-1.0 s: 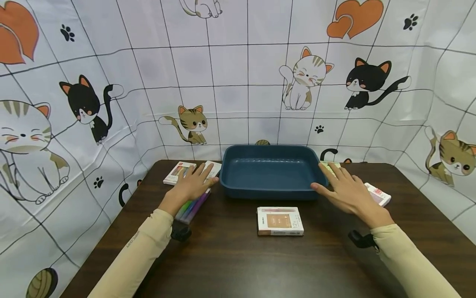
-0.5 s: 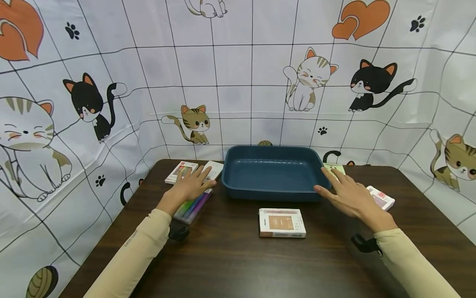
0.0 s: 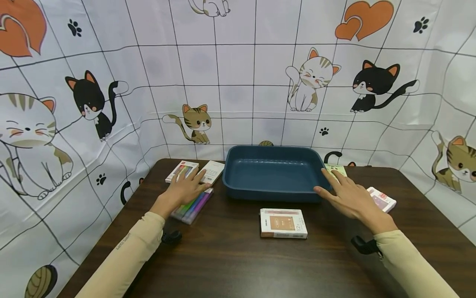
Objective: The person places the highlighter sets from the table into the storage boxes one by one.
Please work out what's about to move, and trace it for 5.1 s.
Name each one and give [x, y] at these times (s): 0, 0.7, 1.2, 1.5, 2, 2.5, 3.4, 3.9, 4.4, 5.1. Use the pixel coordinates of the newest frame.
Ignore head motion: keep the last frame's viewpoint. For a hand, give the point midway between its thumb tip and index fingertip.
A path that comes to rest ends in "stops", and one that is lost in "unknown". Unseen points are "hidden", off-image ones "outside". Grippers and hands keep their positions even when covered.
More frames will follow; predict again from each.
left hand: [205, 176] [201, 178] [191, 177] [186, 175] [179, 171] stops

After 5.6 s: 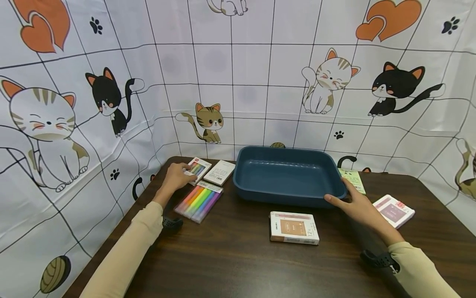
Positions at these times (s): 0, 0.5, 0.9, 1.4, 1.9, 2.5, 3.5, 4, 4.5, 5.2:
small white highlighter box: [197, 170] [198, 170] [197, 170] [197, 172] [195, 173] [192, 160] [231, 151] [244, 153] [254, 159] [255, 164]
left hand: [191, 172] [192, 172] [192, 173] [193, 173] [191, 173] [189, 161] [226, 152] [238, 152] [249, 158] [249, 164]

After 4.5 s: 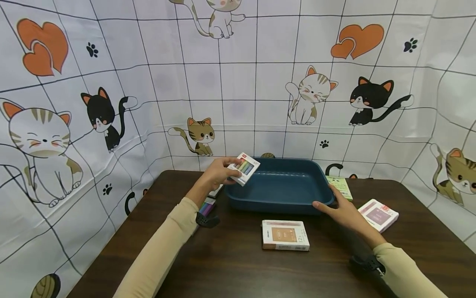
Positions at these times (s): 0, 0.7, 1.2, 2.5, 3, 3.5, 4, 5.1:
small white highlighter box: [244, 168] [245, 173] [248, 177] [255, 181] [257, 182] [255, 191] stops
left hand: [239, 167] [240, 173] [243, 177] [251, 180] [251, 179] [247, 172] [240, 169] [211, 169]

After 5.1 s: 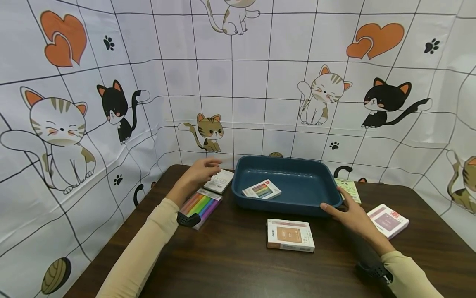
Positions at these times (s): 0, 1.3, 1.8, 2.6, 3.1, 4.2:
left hand: [219, 165] [212, 168] [210, 168] [209, 172] [211, 177] [220, 183]

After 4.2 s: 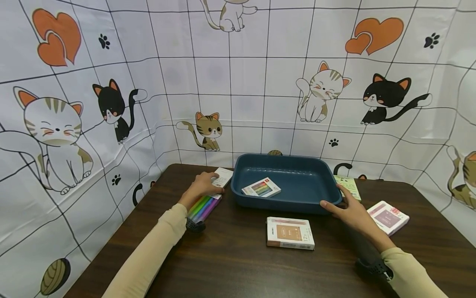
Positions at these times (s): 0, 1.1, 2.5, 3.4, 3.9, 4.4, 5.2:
small white highlighter box: [220, 178] [219, 177] [217, 176] [226, 163] [237, 164] [252, 161] [272, 166]
left hand: [219, 182] [215, 179] [212, 173] [218, 161] [229, 162] [244, 158] [265, 163]

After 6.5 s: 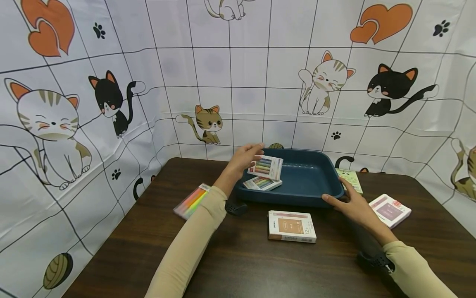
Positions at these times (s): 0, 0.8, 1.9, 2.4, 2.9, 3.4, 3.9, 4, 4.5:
left hand: [261, 146] [262, 145] [250, 153] [241, 152] [226, 152] [217, 155] [206, 162] [205, 163] [204, 172]

